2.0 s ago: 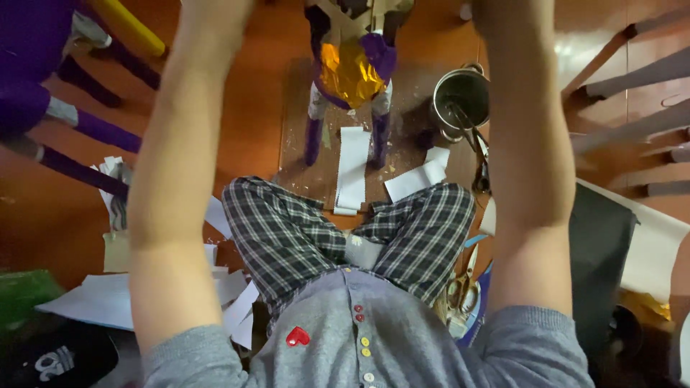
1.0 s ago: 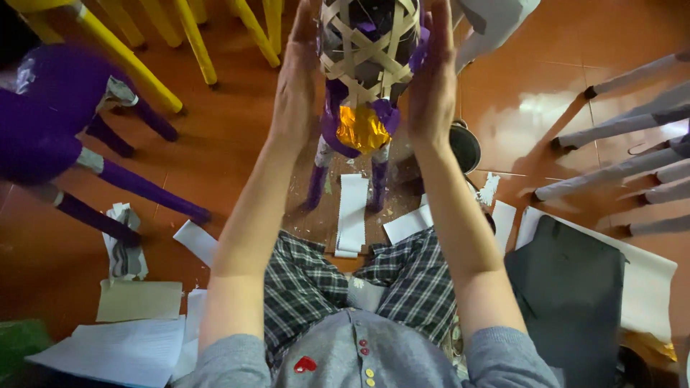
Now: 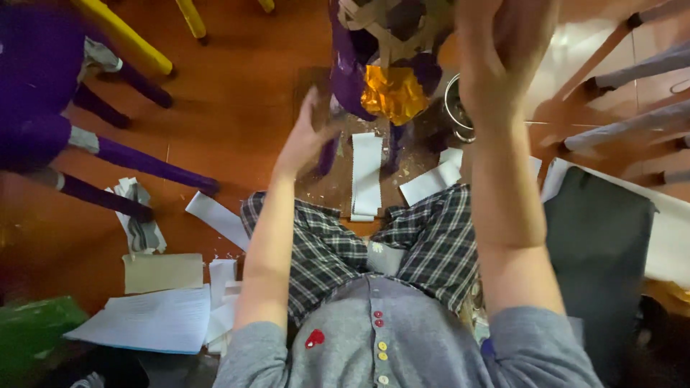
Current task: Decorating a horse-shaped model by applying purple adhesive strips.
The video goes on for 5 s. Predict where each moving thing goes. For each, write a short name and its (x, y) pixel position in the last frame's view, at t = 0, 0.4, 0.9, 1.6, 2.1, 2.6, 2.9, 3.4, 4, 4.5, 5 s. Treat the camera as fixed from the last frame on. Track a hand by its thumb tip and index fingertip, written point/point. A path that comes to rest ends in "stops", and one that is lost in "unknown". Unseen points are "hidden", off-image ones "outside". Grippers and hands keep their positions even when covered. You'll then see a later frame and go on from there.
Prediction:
thin glue brush: hidden hidden hidden (476, 124) (482, 121) (472, 131) (485, 147) (385, 169) (370, 176) (381, 203) (412, 202)
purple paper strip with white back: (367, 175) (367, 175) (367, 175) (367, 175) (367, 175) (367, 175) (367, 175) (367, 175) (367, 175) (366, 168) (362, 159)
left hand: (342, 124)/(312, 88) (354, 132)/(340, 107) (350, 138)/(339, 114) (351, 203)/(356, 197) (372, 206)/(354, 193) (358, 195)/(351, 187) (367, 193)/(362, 192) (368, 197)/(365, 197) (365, 199)/(354, 195) (370, 190)/(371, 191) (351, 163)/(351, 160)
right hand: outside outside outside (471, 129)/(488, 136) (489, 133)/(485, 131) (470, 145)/(470, 136) (492, 165)/(489, 156) (405, 196)/(401, 181) (393, 209)/(387, 192) (406, 229)/(399, 219) (425, 219)/(421, 209)

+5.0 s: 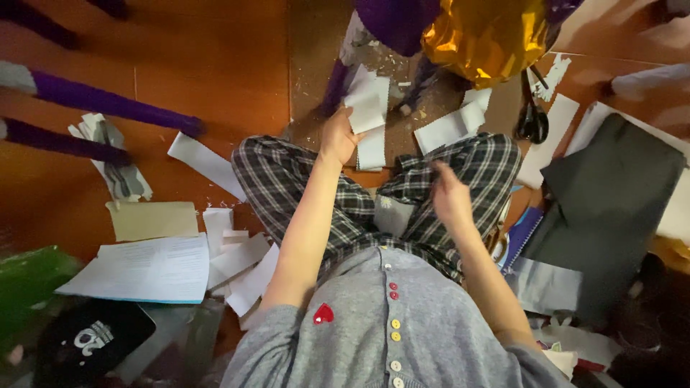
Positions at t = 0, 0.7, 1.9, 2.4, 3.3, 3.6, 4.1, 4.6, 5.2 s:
thin glue brush: (423, 163) (497, 77) (550, 89) (550, 89) (550, 89) (550, 89) (550, 89) (522, 66) (505, 52)
purple paper strip with white back: (367, 107) (373, 120) (423, 91) outside outside outside outside hidden hidden
left hand: (352, 108)/(353, 103) (372, 121)/(369, 120) (311, 133)/(313, 130) unknown
right hand: (434, 183)/(431, 170) (494, 105)/(498, 91) (653, 118)/(625, 92) unknown

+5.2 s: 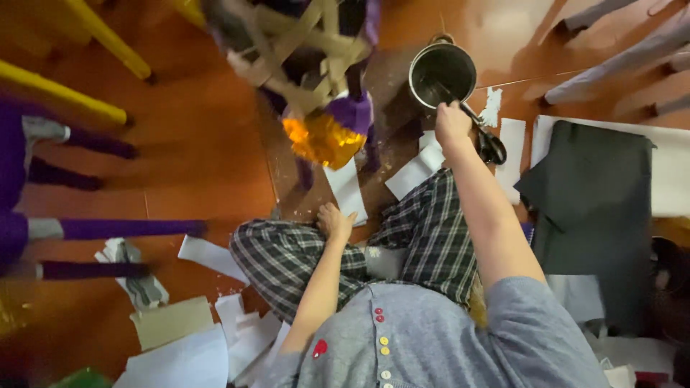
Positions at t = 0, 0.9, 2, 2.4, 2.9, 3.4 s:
thin glue brush: (445, 98) (461, 136) (379, 233) (373, 223) (343, 181) (356, 167)
left hand: (356, 214)/(329, 203) (353, 199)/(345, 197) (344, 201)/(348, 199) (336, 199)/(342, 196) (335, 200)/(342, 199) (346, 204)/(353, 202)
right hand: (441, 113)/(442, 111) (460, 158)/(457, 146) (381, 250)/(382, 243) (392, 246)/(389, 240) (365, 210)/(350, 190) (372, 192)/(368, 174)

